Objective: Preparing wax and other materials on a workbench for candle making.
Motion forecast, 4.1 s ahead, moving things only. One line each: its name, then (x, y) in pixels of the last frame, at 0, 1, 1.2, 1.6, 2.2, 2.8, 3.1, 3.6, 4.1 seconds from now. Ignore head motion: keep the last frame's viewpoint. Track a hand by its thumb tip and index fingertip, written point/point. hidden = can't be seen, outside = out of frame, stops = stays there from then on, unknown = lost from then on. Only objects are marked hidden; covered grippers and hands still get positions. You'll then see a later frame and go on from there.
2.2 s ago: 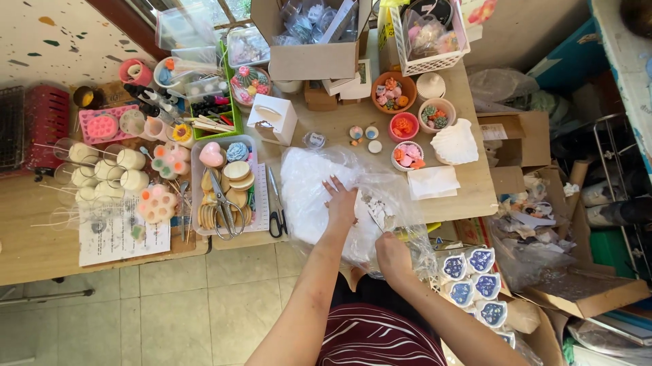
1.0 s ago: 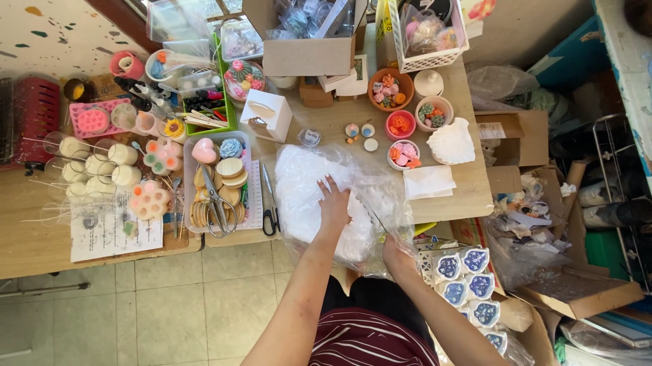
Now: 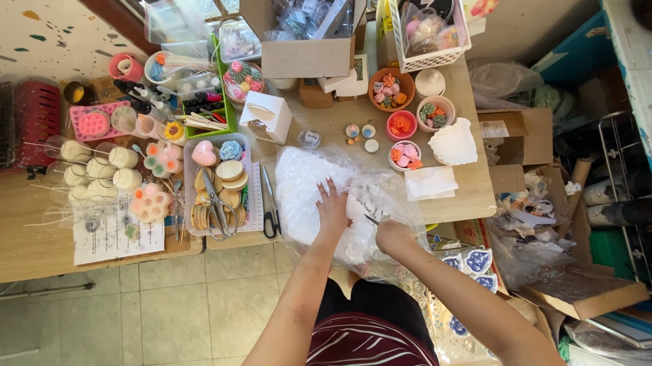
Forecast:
kitchen knife: (374, 221) (371, 225) (381, 216) (387, 224) (386, 225) (382, 218) (371, 217) (358, 213) hidden
right hand: (387, 239)/(388, 238) (383, 244)/(385, 246) (391, 230)/(392, 235) (394, 236)/(394, 236) (392, 242)/(391, 234) (395, 237)/(394, 236) (388, 235)/(391, 234) (372, 223)/(375, 222) (358, 202)/(363, 200)

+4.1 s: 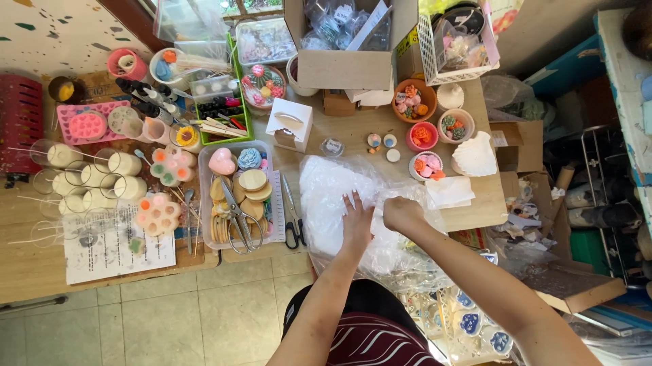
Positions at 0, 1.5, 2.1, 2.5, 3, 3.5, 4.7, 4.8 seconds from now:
right hand: (391, 218)/(395, 215) (421, 247)/(419, 246) (413, 235)/(412, 235) (395, 231)/(395, 232) (401, 246)/(403, 249) (416, 273)/(417, 258) (417, 248)/(416, 245) (411, 236)/(412, 232)

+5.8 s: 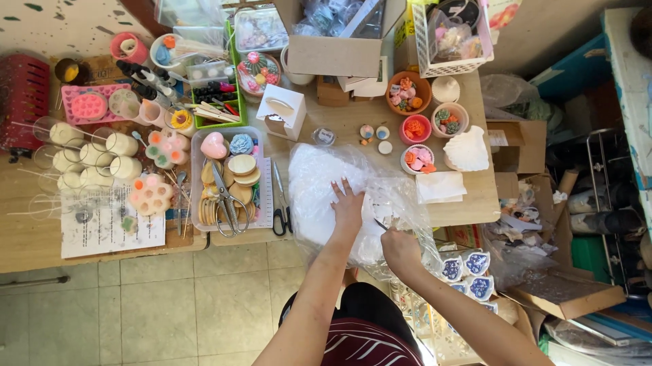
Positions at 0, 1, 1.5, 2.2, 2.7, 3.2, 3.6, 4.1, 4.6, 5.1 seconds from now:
kitchen knife: (381, 226) (386, 234) (387, 241) (391, 221) (407, 225) (389, 221) (394, 217) (384, 217) (392, 205) (397, 201)
clear plastic bag of white wax: (354, 207) (354, 207) (354, 207) (354, 207) (354, 207) (354, 207) (354, 207) (354, 207) (354, 207) (361, 218)
left hand: (354, 212)/(362, 193) (358, 223)/(360, 193) (359, 224)/(359, 196) (358, 225)/(360, 191) (352, 208)/(361, 188) (353, 217)/(360, 191) (354, 227)/(360, 188) (352, 224)/(358, 185) (360, 212)/(360, 184) (389, 208)/(377, 181)
right hand: (391, 239)/(393, 241) (398, 249)/(400, 240) (394, 248)/(399, 257) (411, 231)/(426, 248) (410, 238)/(414, 245) (388, 234)/(391, 240) (403, 231)/(406, 234) (384, 224)/(377, 222) (401, 225)/(397, 228) (398, 214)/(400, 217)

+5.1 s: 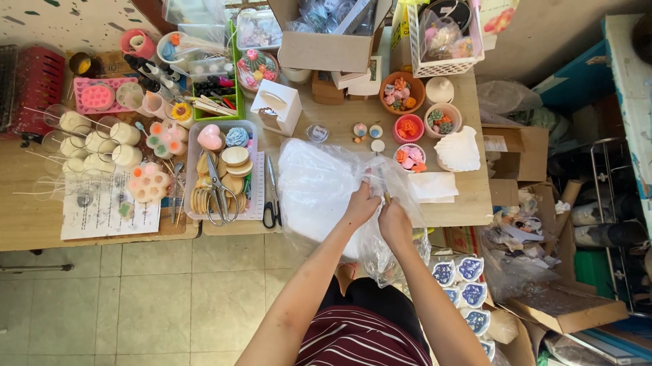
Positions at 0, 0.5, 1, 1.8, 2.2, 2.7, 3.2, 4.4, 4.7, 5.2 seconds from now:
kitchen knife: (385, 190) (386, 211) (373, 224) (373, 182) (372, 156) (364, 170) (356, 170) hidden hidden (355, 190)
clear plastic bag of white wax: (349, 206) (347, 200) (346, 205) (346, 202) (346, 193) stops
left hand: (377, 197)/(367, 170) (346, 215)/(346, 180) (363, 194)/(331, 169) (354, 186)/(340, 176) (342, 180)/(349, 179) (344, 191)/(352, 160) (338, 191)/(351, 160) (338, 188)/(347, 160) (337, 190)/(346, 162) (333, 190)/(344, 159)
right hand: (386, 202)/(388, 206) (397, 222)/(399, 224) (385, 239)/(386, 243) (386, 187)/(388, 184) (383, 156)/(384, 158) (382, 171)/(384, 175) (369, 170)/(376, 169) (353, 168)/(359, 170) (350, 165)/(352, 166) (364, 217)/(368, 202)

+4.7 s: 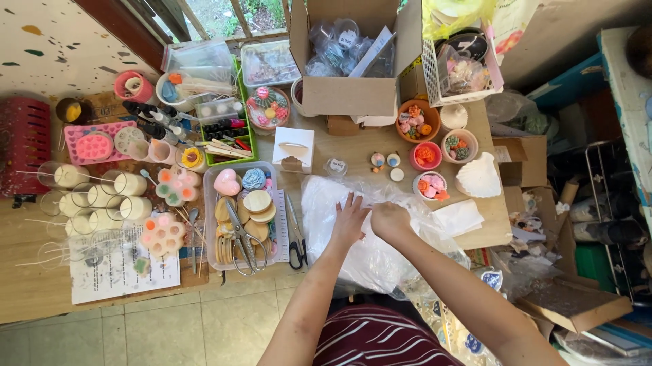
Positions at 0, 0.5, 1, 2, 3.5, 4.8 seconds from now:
kitchen knife: hidden (383, 238) (390, 232) (423, 234) (406, 223) hidden
left hand: (362, 238)/(369, 210) (359, 238)/(367, 206) (359, 237)/(367, 207) (362, 224)/(374, 208) (362, 238)/(372, 213) (362, 233)/(366, 210)
right hand: (378, 218)/(378, 217) (395, 266)/(396, 249) (406, 241)/(403, 240) (432, 260)/(431, 247) (412, 239)/(412, 234) (377, 216)/(379, 218)

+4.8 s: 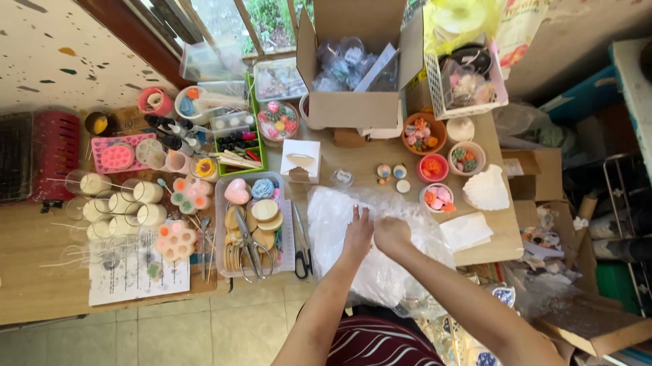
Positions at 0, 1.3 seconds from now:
left hand: (367, 243)/(371, 219) (379, 253)/(389, 235)
right hand: (382, 226)/(385, 228) (425, 278)/(422, 272)

